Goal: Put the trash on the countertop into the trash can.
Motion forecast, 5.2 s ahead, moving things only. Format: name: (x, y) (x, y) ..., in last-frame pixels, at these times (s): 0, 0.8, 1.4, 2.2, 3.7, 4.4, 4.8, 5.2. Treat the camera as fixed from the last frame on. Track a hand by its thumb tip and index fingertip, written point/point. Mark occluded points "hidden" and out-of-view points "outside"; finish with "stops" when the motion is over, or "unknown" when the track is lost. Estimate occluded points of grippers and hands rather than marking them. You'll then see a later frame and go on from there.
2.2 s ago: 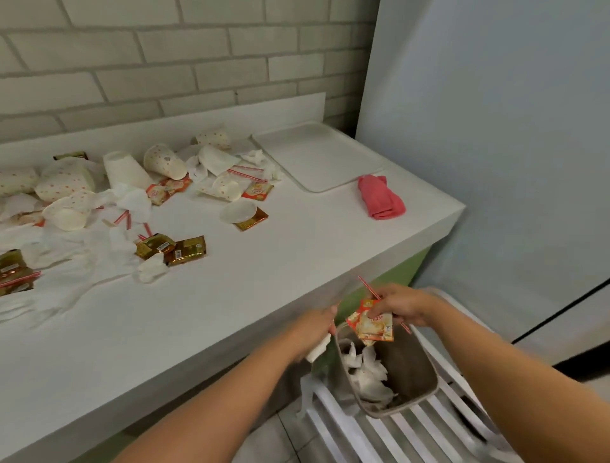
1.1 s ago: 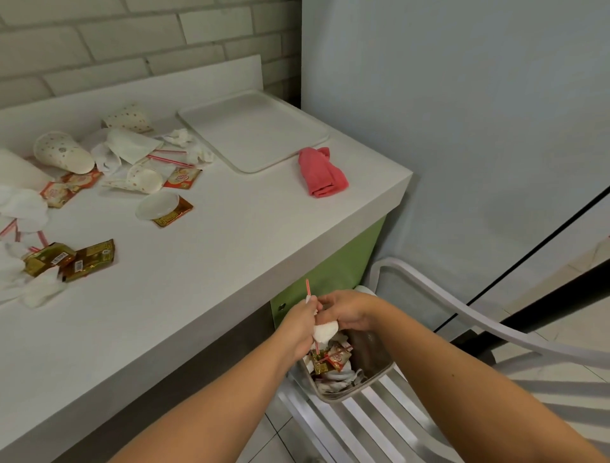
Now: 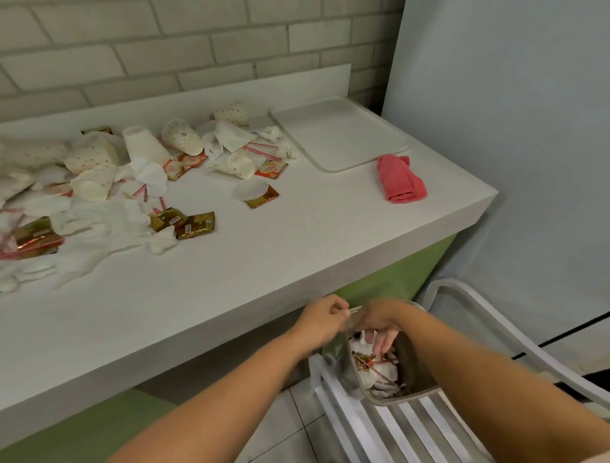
white plastic forks: (33, 275) (33, 275) outside outside outside outside outside outside
left hand: (347, 309)/(349, 306) (29, 280)/(42, 282) outside outside outside outside outside outside
right hand: (353, 333)/(360, 333) (104, 302)/(119, 304) outside outside outside outside outside outside

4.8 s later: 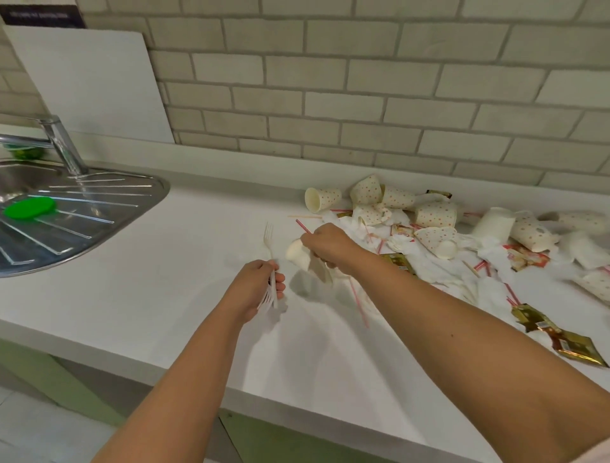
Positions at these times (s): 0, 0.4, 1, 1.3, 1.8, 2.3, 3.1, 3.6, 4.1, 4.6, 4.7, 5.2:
white plastic forks: (272, 275) (423, 295) outside outside outside outside hidden hidden hidden hidden hidden hidden
red straw: (305, 228) (483, 245) outside outside outside outside hidden hidden hidden hidden hidden hidden
flattened white paper cup: (309, 258) (449, 268) outside outside outside stops
large white tissue: (477, 294) (477, 294) (477, 294) (477, 294) (477, 294) (477, 294) (477, 294) (477, 294) (493, 252) (489, 248) (476, 241) (432, 224)
crumpled white napkin: hidden hidden (470, 323) (470, 323) (470, 323) (470, 323) (470, 323) (470, 323) (470, 323) (470, 323) (470, 323) (455, 324)
left hand: (272, 264)/(281, 271) (428, 276)/(438, 287) outside outside outside outside (601, 346)/(595, 346) (470, 300)/(466, 289) (475, 257)/(473, 260) (473, 220)/(495, 239) (481, 229)/(494, 237) (429, 223)/(442, 230)
right hand: (304, 238)/(316, 246) (476, 256)/(495, 271) outside outside outside outside outside (489, 312)/(501, 290) (519, 255)/(538, 260) (493, 250)/(503, 255) (474, 258)/(482, 265) (449, 337)/(437, 305)

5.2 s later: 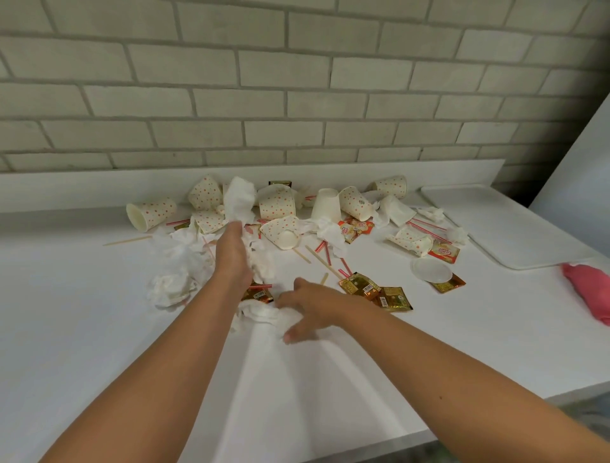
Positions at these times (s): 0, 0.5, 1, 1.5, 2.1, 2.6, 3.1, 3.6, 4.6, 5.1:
large white tissue: (244, 224) (263, 246) (292, 256) (321, 282) (473, 355) outside outside outside stops
crumpled white napkin: (286, 320) (329, 268) (408, 298) (426, 320) (577, 373) outside outside outside stops
gold sachet: (393, 299) (393, 299) (385, 300) (394, 303) (541, 363) outside hidden hidden hidden hidden
left hand: (245, 223)/(255, 228) (260, 223)/(266, 229) (292, 241)/(291, 241) (325, 260)/(323, 259) (494, 334)/(522, 343) outside/(595, 449) outside outside/(574, 444) (406, 313)/(384, 284) (357, 297)/(356, 290)
right hand: (284, 335)/(275, 303) (338, 249)/(322, 252) (388, 292)/(391, 280) (397, 307)/(405, 307) (546, 366)/(558, 366) outside outside outside (421, 304)/(423, 308) (359, 292)/(371, 274)

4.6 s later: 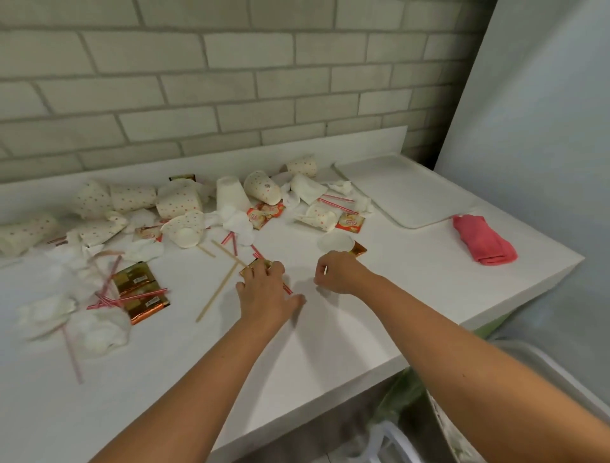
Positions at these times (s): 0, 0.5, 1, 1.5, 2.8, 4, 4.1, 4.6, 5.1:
gold sachet: (255, 266) (260, 269) (244, 257) (197, 241) (163, 246) (387, 280) (421, 297) (487, 405) (472, 462)
small white tissue wad: (258, 298) (256, 298) (216, 265) (191, 278) (159, 283) (368, 310) (403, 324) (476, 427) (471, 418)
red straw: (272, 268) (272, 268) (272, 268) (274, 271) (213, 270) (439, 295) (465, 309) (577, 443) (520, 437)
wooden stirrers: (217, 291) (217, 291) (217, 291) (217, 291) (210, 279) (436, 303) (466, 322) (573, 447) (489, 457)
left hand: (302, 290)/(281, 266) (256, 284)/(257, 276) (223, 254)/(219, 255) (205, 243)/(202, 246) (170, 249)/(166, 252) (382, 277)/(386, 285) (420, 293)/(425, 301) (491, 412)/(498, 417) (496, 365)/(446, 367)
right hand: (316, 278)/(319, 281) (262, 277)/(276, 257) (262, 252)/(258, 256) (270, 274)/(268, 267) (219, 287)/(219, 275) (438, 304)/(438, 308) (464, 322)/(467, 324) (568, 447)/(576, 450) (510, 411)/(508, 410)

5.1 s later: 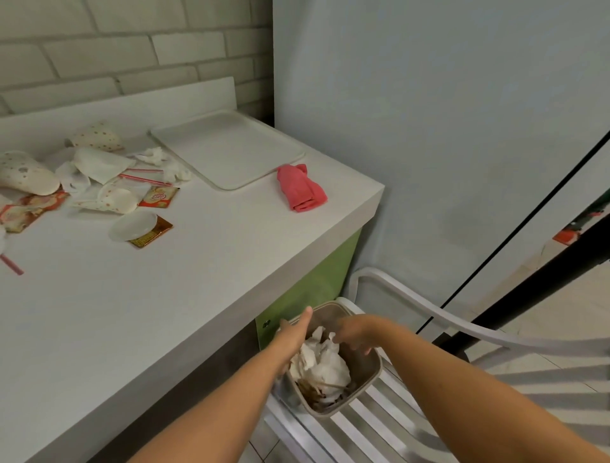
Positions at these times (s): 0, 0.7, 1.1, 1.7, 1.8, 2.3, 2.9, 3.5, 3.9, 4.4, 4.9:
red straw: (348, 356) (306, 368) stops
left hand: (312, 305)/(283, 320) (258, 278)/(257, 281) (53, 278)/(52, 278) outside outside outside outside outside outside outside outside
right hand: (334, 340)/(338, 337) (264, 288)/(273, 286) (90, 294)/(106, 291) outside outside outside outside outside outside outside outside

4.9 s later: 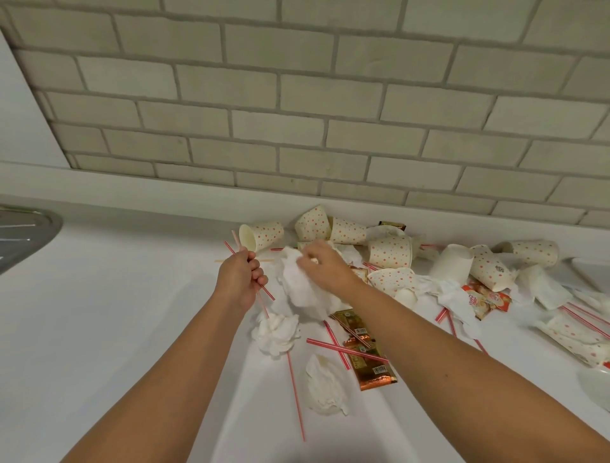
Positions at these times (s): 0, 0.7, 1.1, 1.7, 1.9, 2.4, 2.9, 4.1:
red and pink straws: (250, 272) (236, 270) (244, 274) (415, 330) (598, 431) outside outside hidden
thin white tissue: (309, 286) (301, 336) (313, 320) (560, 397) outside hidden outside outside
crumpled white tissue ball: (276, 332) (272, 333) (285, 309) (467, 303) outside outside outside outside
left hand: (247, 251)/(254, 257) (235, 249)/(243, 255) (243, 252)/(252, 256) (413, 294)/(422, 303) (556, 356)/(561, 379) outside outside outside
right hand: (299, 258)/(303, 268) (264, 349)/(275, 316) (283, 304)/(297, 303) (455, 296)/(460, 299) (590, 344)/(602, 345) outside outside outside

